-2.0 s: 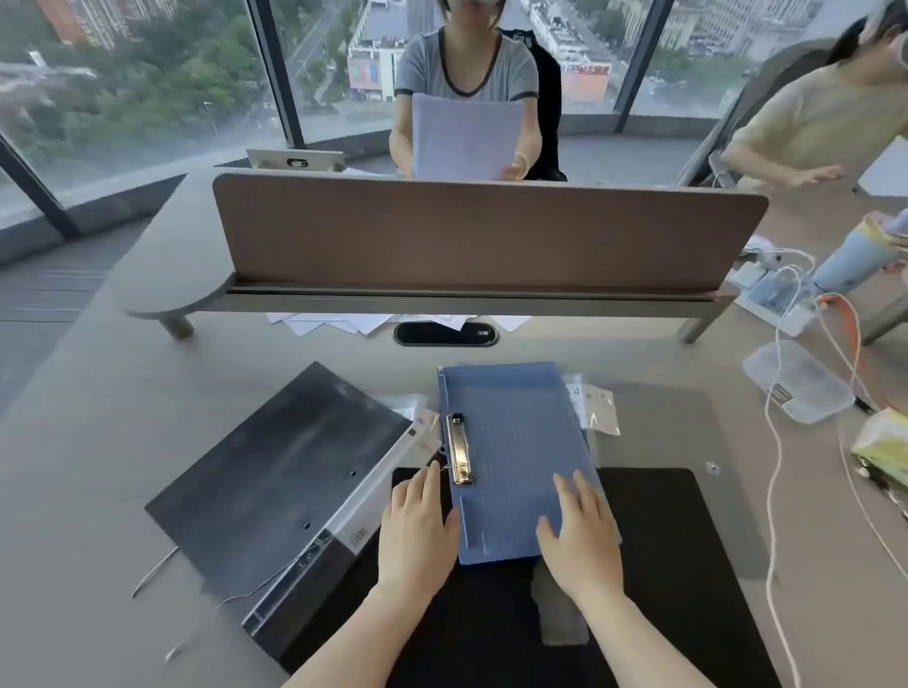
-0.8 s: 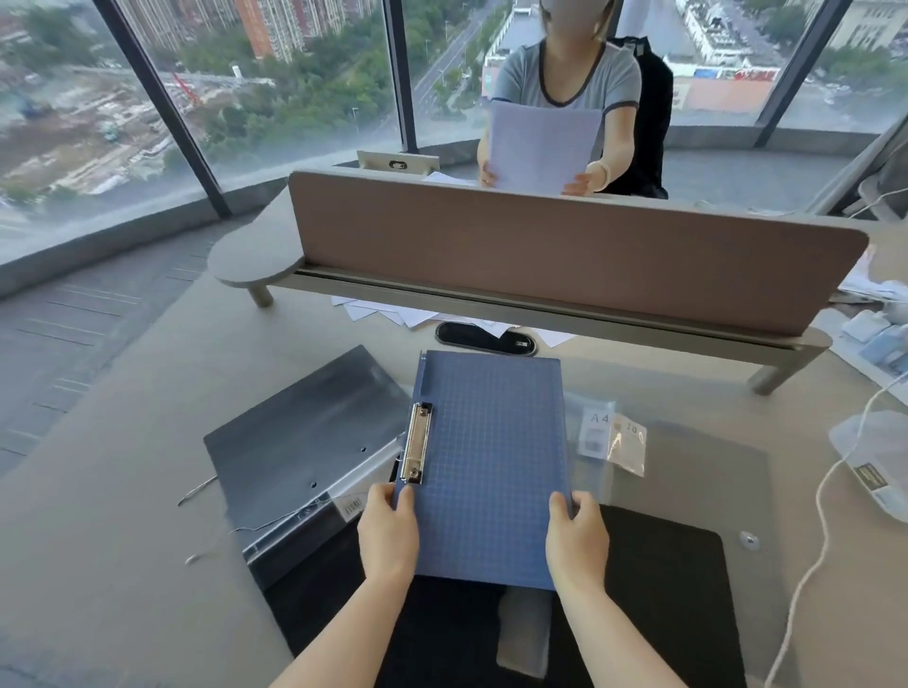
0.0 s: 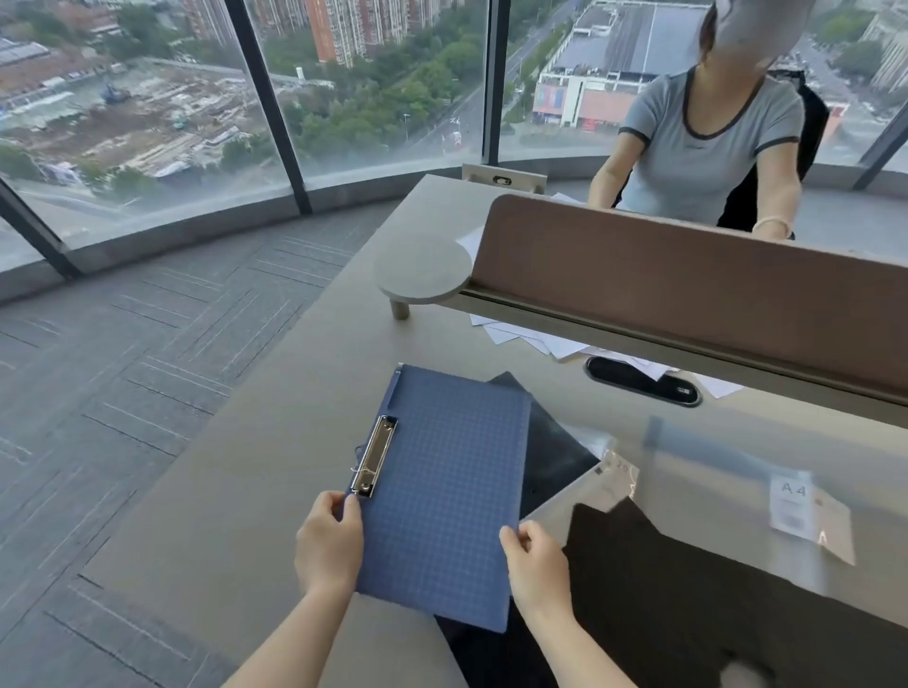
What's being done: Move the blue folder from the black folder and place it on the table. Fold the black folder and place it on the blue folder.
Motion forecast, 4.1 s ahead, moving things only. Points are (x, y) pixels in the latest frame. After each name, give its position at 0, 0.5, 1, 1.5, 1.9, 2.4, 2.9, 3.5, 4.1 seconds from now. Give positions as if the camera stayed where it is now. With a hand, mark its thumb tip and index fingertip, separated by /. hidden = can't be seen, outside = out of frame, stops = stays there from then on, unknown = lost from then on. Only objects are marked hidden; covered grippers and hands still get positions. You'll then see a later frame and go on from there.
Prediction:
blue clipboard folder: (440, 494) (420, 511) stops
plain black folder: (738, 645) (738, 645) (738, 645) (738, 645) (738, 645) outside outside (612, 620) (537, 498)
left hand: (346, 497)/(354, 506) (334, 516)/(339, 520) (390, 516)/(389, 503) (638, 580)/(637, 541) (665, 630)/(663, 564) (684, 630)/(671, 564) (838, 582)/(770, 518) (659, 463)/(678, 473) (484, 391)/(489, 377)
right hand: (505, 527)/(509, 557) (472, 544)/(484, 567) (585, 544)/(584, 570) (741, 581)/(749, 548) (750, 588)/(755, 561) (748, 564)/(772, 581) (786, 499)/(818, 514) (656, 373)/(679, 379) (622, 467)/(634, 457)

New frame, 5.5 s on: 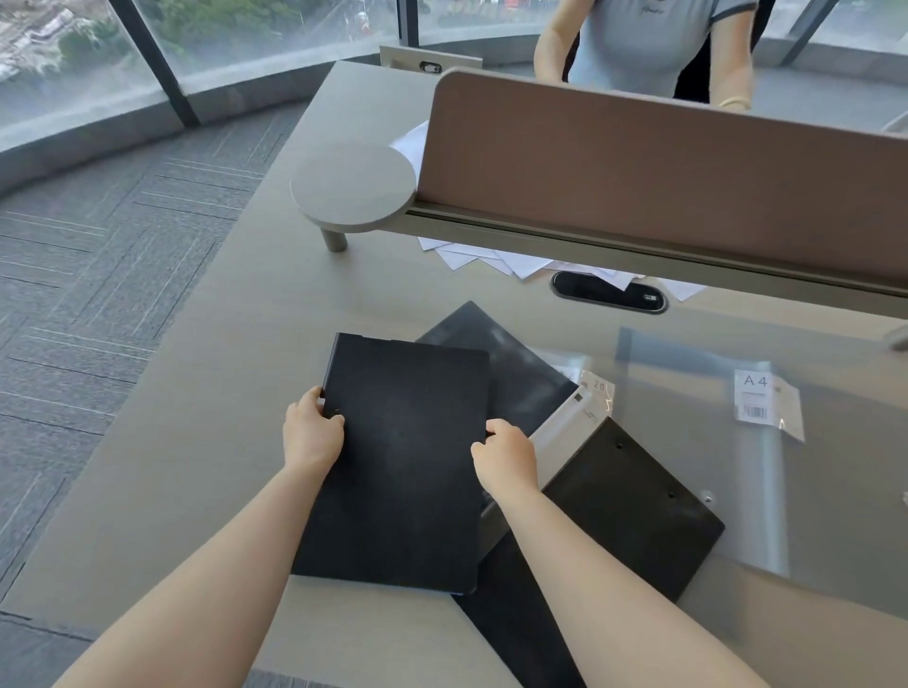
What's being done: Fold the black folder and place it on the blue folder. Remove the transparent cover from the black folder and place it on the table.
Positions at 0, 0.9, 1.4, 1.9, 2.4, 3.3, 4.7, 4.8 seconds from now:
black folder with clear labeled spine: (532, 504) (526, 494) (540, 499) (606, 513) (724, 515) (587, 386) (391, 462) (391, 462)
left hand: (334, 422)/(329, 396) (539, 459)/(532, 417) (560, 455)/(540, 406) (623, 441)/(581, 375) (720, 408)/(728, 345) (512, 285)/(530, 305) (335, 413)/(315, 385) (335, 414)/(311, 385)
right hand: (487, 446)/(481, 439) (599, 426)/(602, 404) (597, 401)/(608, 419) (658, 375)/(660, 402) (788, 294)/(786, 322) (652, 325)/(676, 301) (461, 445)/(482, 451) (462, 446)/(484, 450)

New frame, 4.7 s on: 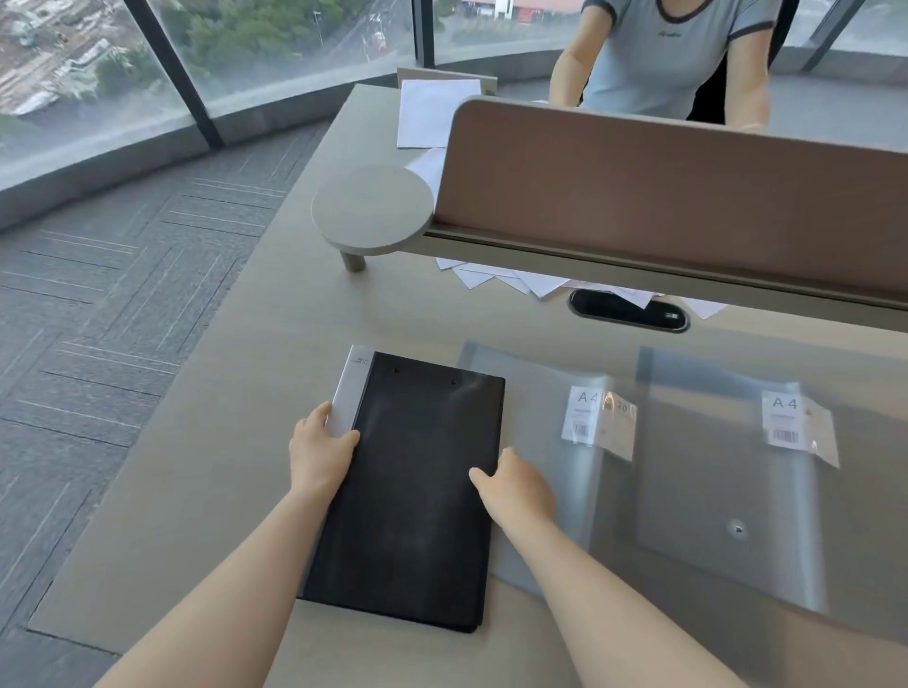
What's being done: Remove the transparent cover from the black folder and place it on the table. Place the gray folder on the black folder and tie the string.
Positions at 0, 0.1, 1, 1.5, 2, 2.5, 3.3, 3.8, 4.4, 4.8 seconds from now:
translucent gray string-tie folder: (575, 475) (575, 475) (575, 475) (575, 475) (602, 504) (656, 511) (605, 451) (623, 384) (602, 444) (579, 478)
left hand: (353, 434)/(334, 405) (354, 435)/(330, 406) (588, 455)/(560, 411) (602, 470)/(571, 421) (638, 467)/(588, 407) (676, 460)/(668, 426) (590, 350)/(615, 346) (598, 265)/(616, 243) (540, 350)/(528, 344) (523, 422)/(511, 408)
right hand: (479, 468)/(501, 474) (481, 469)/(502, 472) (626, 418)/(636, 380) (617, 394)/(618, 367) (623, 380)/(625, 368) (692, 361)/(692, 351) (690, 390)/(699, 363) (692, 374)/(650, 365) (686, 420)/(668, 430) (659, 461)/(674, 496)

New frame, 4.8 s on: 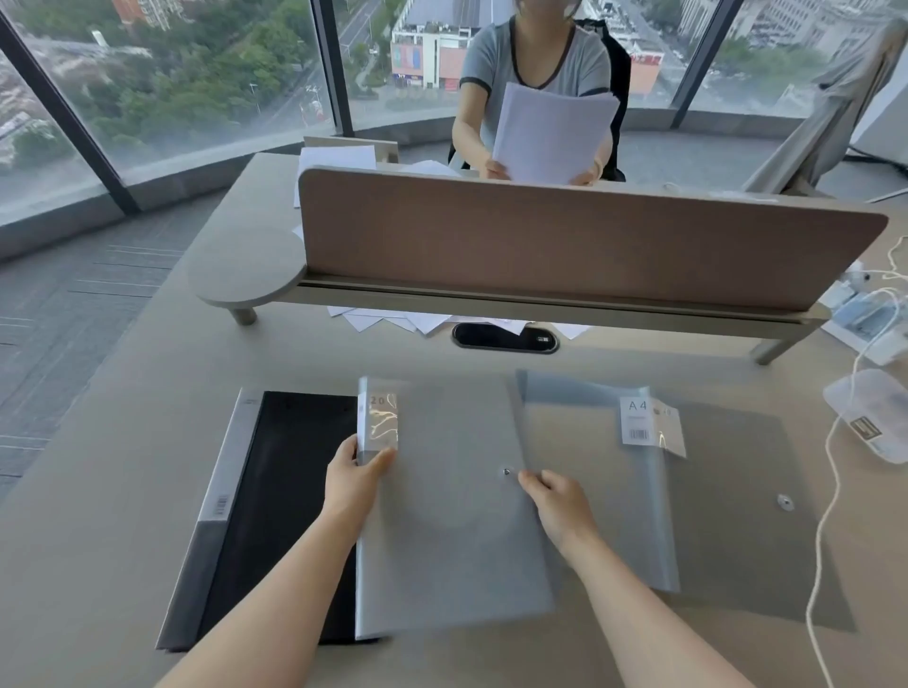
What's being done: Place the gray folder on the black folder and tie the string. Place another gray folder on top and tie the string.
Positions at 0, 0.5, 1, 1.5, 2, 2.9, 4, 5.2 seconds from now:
translucent gray string-tie folder: (448, 499) (441, 518) (441, 513) (442, 510) (442, 512) (445, 511) (459, 489) (459, 489)
left hand: (392, 452)/(383, 440) (399, 483)/(369, 452) (472, 545)/(476, 489) (471, 549)/(477, 491) (474, 551)/(477, 492) (472, 553)/(476, 493) (482, 539)/(478, 486) (672, 491)/(628, 439)
right hand: (518, 473)/(533, 504) (526, 526)/(542, 531) (536, 511)/(539, 518) (514, 487)/(512, 494) (505, 485)/(497, 488) (532, 489)/(526, 489) (565, 499)/(554, 498) (658, 405)/(654, 382)

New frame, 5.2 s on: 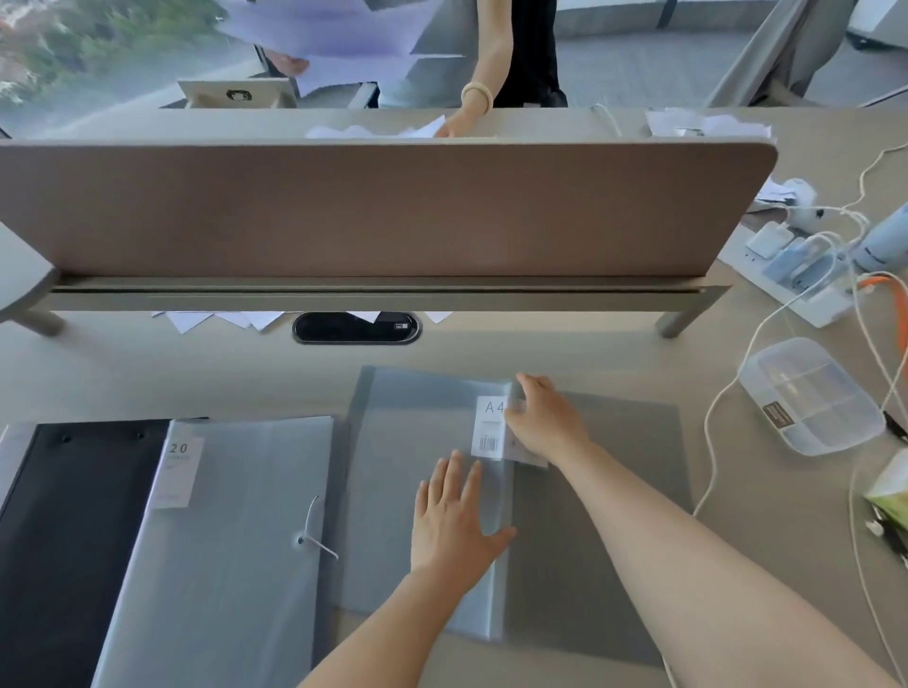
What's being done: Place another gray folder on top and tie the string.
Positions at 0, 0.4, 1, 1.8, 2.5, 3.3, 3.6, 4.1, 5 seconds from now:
translucent gray string-tie folder: (506, 504) (506, 506) (489, 517) (397, 497) (339, 570) (342, 583) (344, 575) stops
left hand: (511, 515)/(473, 450) (509, 516)/(471, 451) (517, 485)/(471, 417) (318, 413)/(294, 451) (248, 485)/(253, 509) (295, 559)/(261, 500) (378, 586)/(374, 510) (382, 590)/(381, 513) (383, 593)/(373, 511)
right hand: (512, 406)/(521, 373) (504, 397)/(516, 386) (498, 377)/(497, 364) (498, 410)/(541, 366) (431, 540)/(437, 534) (413, 564)/(432, 569) (437, 570)/(459, 568) (416, 520)/(423, 520) (433, 541)/(436, 561)

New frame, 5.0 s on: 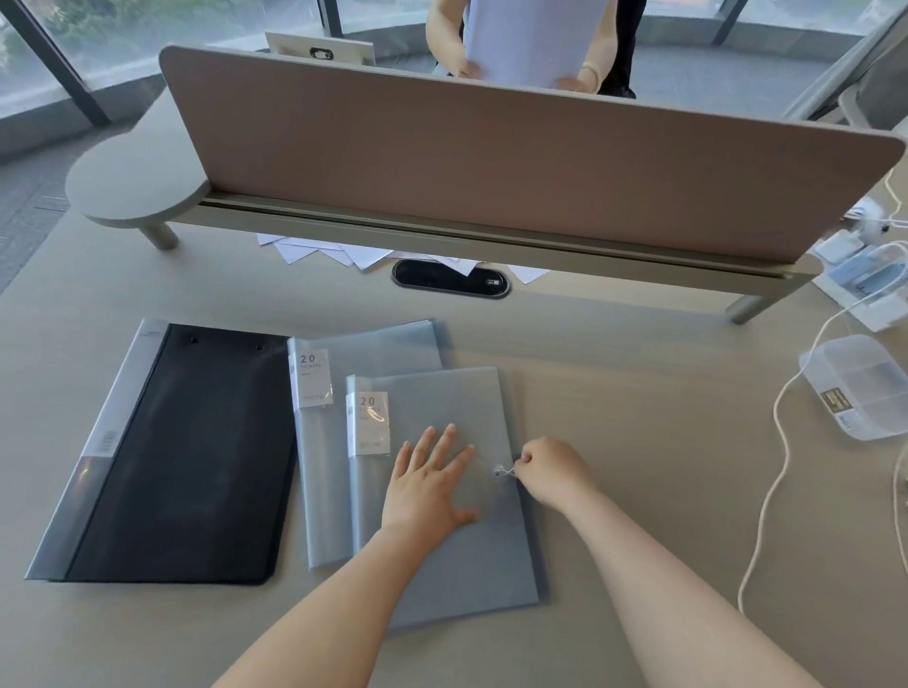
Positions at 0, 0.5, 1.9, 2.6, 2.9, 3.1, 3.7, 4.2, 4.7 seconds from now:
translucent gray string-tie folder: (333, 426) (333, 426) (333, 426) (322, 436) (319, 442) (323, 450) (307, 540) outside outside
translucent gray string-tie folder: (440, 489) (442, 492) (387, 432) (382, 437) (386, 440) (389, 441) (356, 468) (215, 453) (183, 443)
left hand: (478, 505)/(470, 436) (459, 491)/(444, 429) (306, 434)/(316, 434) (315, 424)/(309, 436) (323, 416)/(309, 418) (327, 414)/(313, 414) (295, 444)/(272, 431) (121, 405)/(143, 420) (92, 398)/(117, 401)
right hand: (525, 467)/(528, 483) (527, 425)/(527, 439) (465, 400)/(462, 404) (471, 415)/(463, 422) (477, 424)/(469, 429) (475, 427)/(471, 421) (445, 441)/(451, 437) (329, 430)/(329, 431) (291, 432)/(284, 427)

